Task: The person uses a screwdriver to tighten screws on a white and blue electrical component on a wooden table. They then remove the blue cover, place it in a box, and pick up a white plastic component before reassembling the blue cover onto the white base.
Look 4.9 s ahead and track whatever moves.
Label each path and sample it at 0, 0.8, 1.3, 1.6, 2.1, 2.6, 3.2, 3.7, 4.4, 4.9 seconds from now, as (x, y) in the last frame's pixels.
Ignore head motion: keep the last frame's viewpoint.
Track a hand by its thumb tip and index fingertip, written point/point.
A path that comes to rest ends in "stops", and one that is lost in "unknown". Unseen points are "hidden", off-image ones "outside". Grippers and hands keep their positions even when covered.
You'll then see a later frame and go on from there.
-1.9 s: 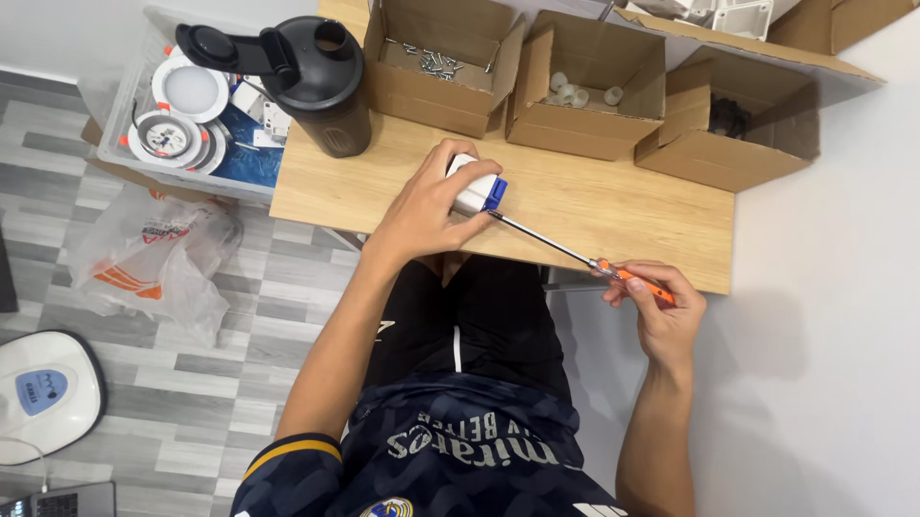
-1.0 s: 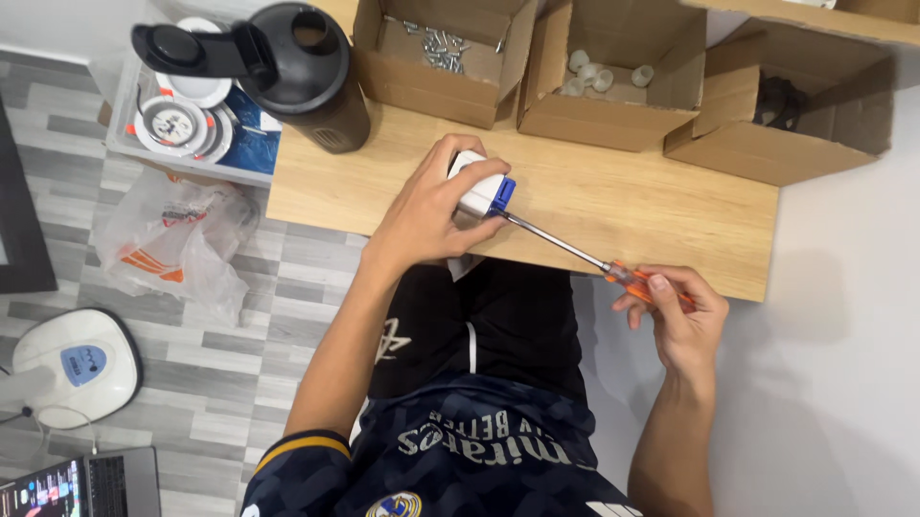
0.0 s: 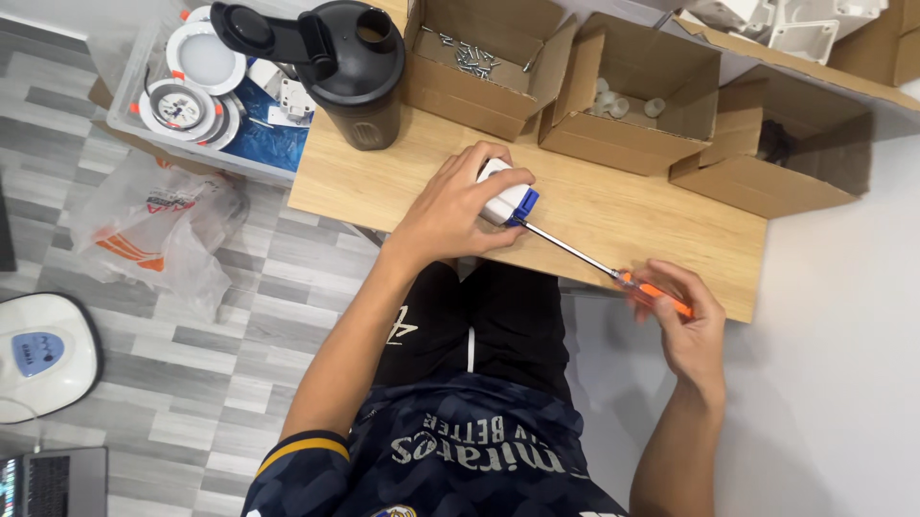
orange-handled screwdriver: (615, 274) (619, 272) (621, 265) (619, 261) (625, 257) (623, 264) (623, 264) (634, 258) (628, 262) (630, 265)
right hand: (655, 295)/(652, 261) (682, 280)/(651, 275) (643, 295)/(663, 291) (654, 282)/(656, 258) (648, 282)/(671, 264) (664, 280)/(665, 263) (680, 273)/(657, 267) (666, 286)/(693, 267) (680, 276)/(674, 258) (664, 299)/(693, 274)

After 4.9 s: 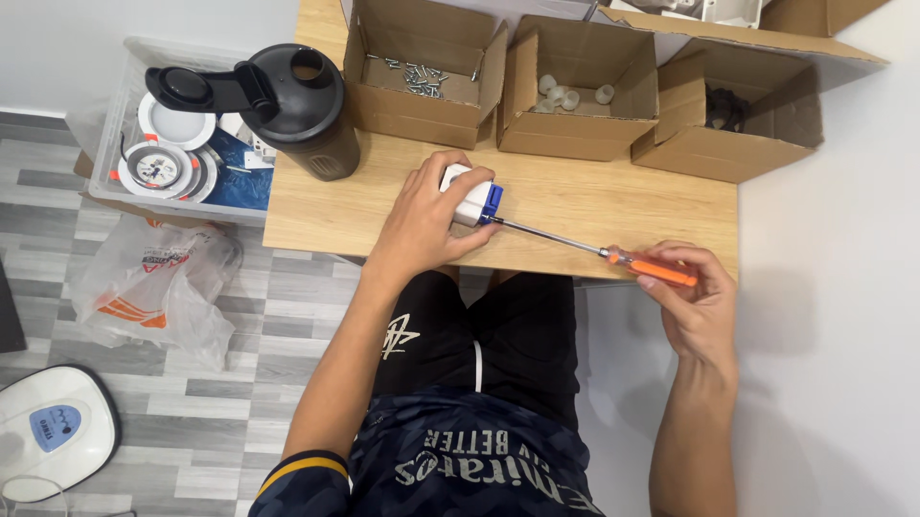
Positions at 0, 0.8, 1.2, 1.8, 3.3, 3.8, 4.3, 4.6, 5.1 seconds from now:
orange-handled screwdriver: (602, 253) (615, 252) (625, 253) (632, 265) (622, 271) (619, 270) (622, 273) (625, 274) (621, 293)
white and blue electrical socket: (470, 197) (470, 200) (472, 202) (475, 205) (487, 234) (485, 236) (485, 235) (482, 232) (480, 226)
small silver screw: (492, 218) (501, 209) (518, 213) (490, 92) hidden hidden hidden hidden hidden
left hand: (493, 228)/(494, 173) (507, 228)/(497, 175) (521, 214)/(522, 211) (485, 102)/(489, 96) (511, 266)/(517, 216) (511, 268)/(517, 222) (511, 267)/(518, 222) (507, 265)/(513, 224) (502, 261)/(515, 220)
right hand: (641, 281)/(664, 252) (654, 284)/(669, 282) (659, 288)/(676, 288) (665, 301)/(680, 298) (691, 284)/(690, 273) (688, 280)/(687, 270) (686, 277)/(679, 272) (691, 270)/(674, 276) (683, 294)/(667, 299)

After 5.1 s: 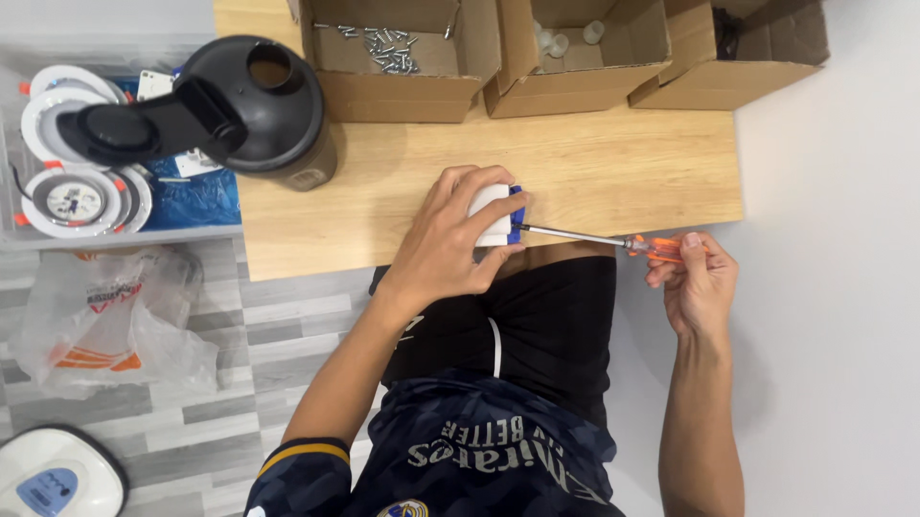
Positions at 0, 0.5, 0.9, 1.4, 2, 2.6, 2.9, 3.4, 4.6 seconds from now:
orange-handled screwdriver: (627, 243) (618, 252) (612, 223) (610, 204) (615, 205) (614, 209) (622, 205) (621, 211) (621, 218)
left hand: (520, 246)/(529, 200) (525, 248)/(529, 203) (535, 245)/(528, 205) (522, 230)/(520, 193) (526, 228)/(524, 195) (524, 226)/(522, 191) (529, 223)/(524, 189) stops
right hand: (690, 234)/(673, 242) (687, 250)/(675, 249) (666, 222)/(663, 213) (658, 212)/(668, 195) (655, 202)/(663, 186) (659, 205)/(657, 190) (660, 221)/(679, 172) (664, 224)/(683, 187) (671, 208)/(663, 201)

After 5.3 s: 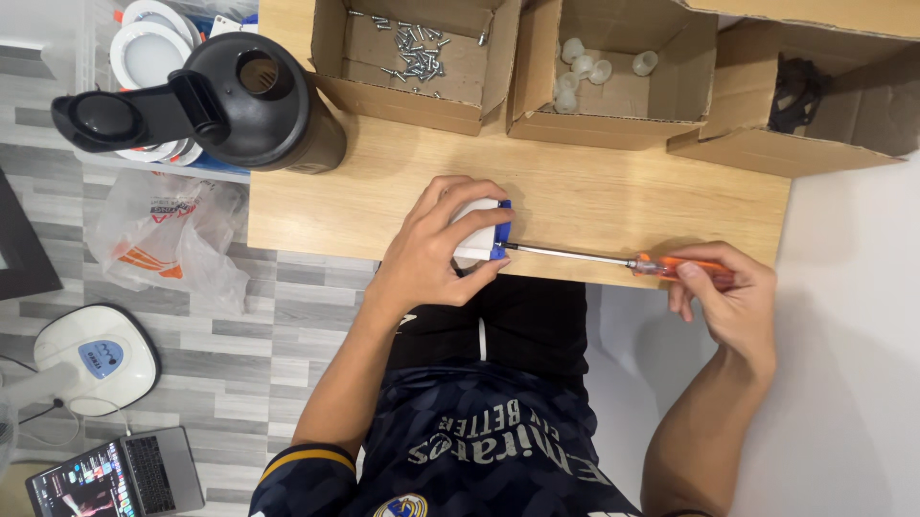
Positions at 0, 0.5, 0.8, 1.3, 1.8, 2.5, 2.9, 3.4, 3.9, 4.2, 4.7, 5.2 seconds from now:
orange-handled screwdriver: (631, 263) (632, 260) (635, 259) (652, 254) (670, 248) (670, 240) (669, 245) (655, 256) (649, 257) (647, 255) stops
white and blue electrical socket: (480, 230) (481, 231) (481, 231) (480, 239) (477, 235) (478, 228) (489, 215) (496, 224) stops
small silver screw: (500, 244) (501, 244) (500, 244) (512, 229) hidden hidden hidden hidden hidden hidden hidden hidden
left hand: (508, 251)/(509, 219) (509, 251)/(512, 220) (509, 252)/(509, 220) (512, 257)/(513, 224) (484, 171)/(495, 165) (500, 266)/(496, 192) (506, 242)/(507, 200) (522, 247)/(517, 219) (519, 245)/(523, 220) (519, 242)/(524, 220) (513, 239)/(526, 220) (504, 238)/(524, 219)
right hand: (683, 262)/(673, 260) (692, 257)/(672, 254) (682, 284)/(693, 269) (692, 282)/(723, 289) (707, 280)/(736, 284) (745, 266)/(753, 252) (757, 266)/(756, 254) (742, 267)/(741, 256) (737, 268)/(729, 256) (738, 259)/(723, 256) (740, 247)/(714, 276) (695, 270)/(712, 259)

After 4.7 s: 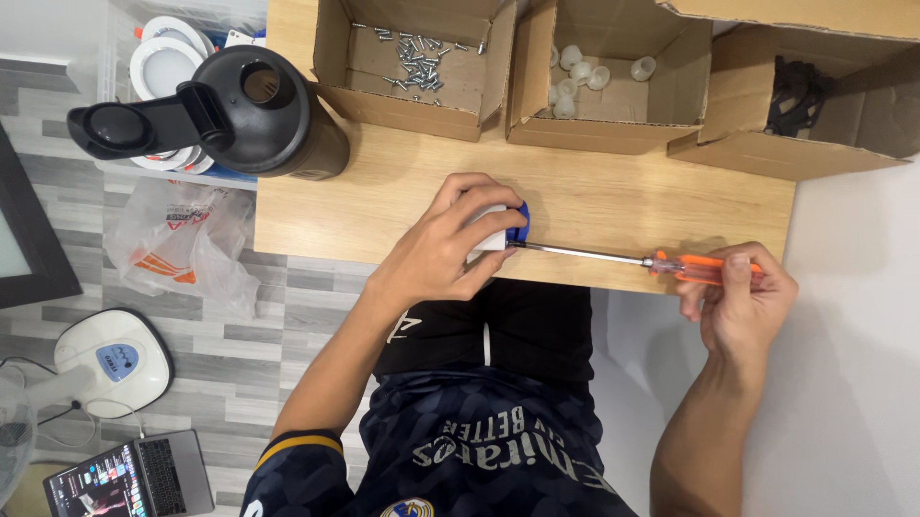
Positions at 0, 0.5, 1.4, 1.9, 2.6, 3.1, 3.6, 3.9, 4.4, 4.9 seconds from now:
right hand: (740, 251)/(715, 280) (696, 274)/(713, 263) (698, 267)/(718, 254) (701, 242)/(690, 257) (677, 273)/(703, 235) (690, 277)/(720, 259) (691, 263)/(690, 253) (688, 277)/(716, 258) (700, 260)/(696, 255) (710, 261)/(704, 229)

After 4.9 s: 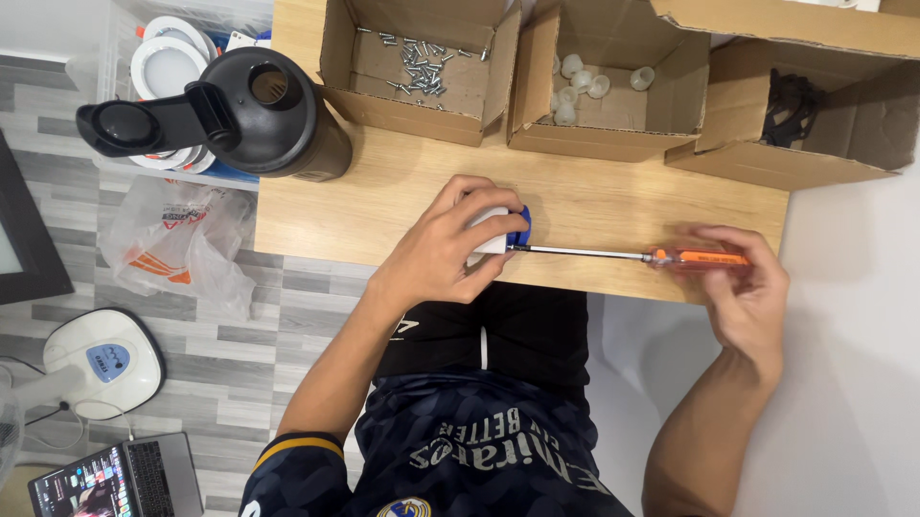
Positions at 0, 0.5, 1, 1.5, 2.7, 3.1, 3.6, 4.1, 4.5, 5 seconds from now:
orange-handled screwdriver: (645, 257) (648, 262) (650, 265) (649, 265) (684, 271) (695, 270) (679, 255) (661, 288) (645, 293) (641, 289)
white and blue electrical socket: (499, 230) (498, 229) (498, 230) (498, 230) (496, 255) (496, 255) (496, 241) (493, 265) stops
small silver screw: (513, 247) (513, 246) (513, 247) (513, 247) (540, 255) hidden hidden hidden hidden hidden
left hand: (500, 248)/(522, 229) (500, 247)/(522, 228) (502, 248)/(522, 228) (501, 250)/(523, 228) (538, 259)/(536, 253) (475, 87)/(478, 86) (515, 261)/(510, 205) (513, 285)/(516, 233) (511, 279)/(518, 251) (510, 277)/(523, 252)
right hand: (709, 267)/(702, 236) (692, 287)/(723, 272) (705, 281)/(715, 257) (709, 297)/(712, 255) (720, 303)/(760, 320) (723, 307)/(762, 325) (730, 298)/(746, 293) (732, 317)/(737, 309) (717, 316)/(718, 306) (716, 305)/(710, 297)

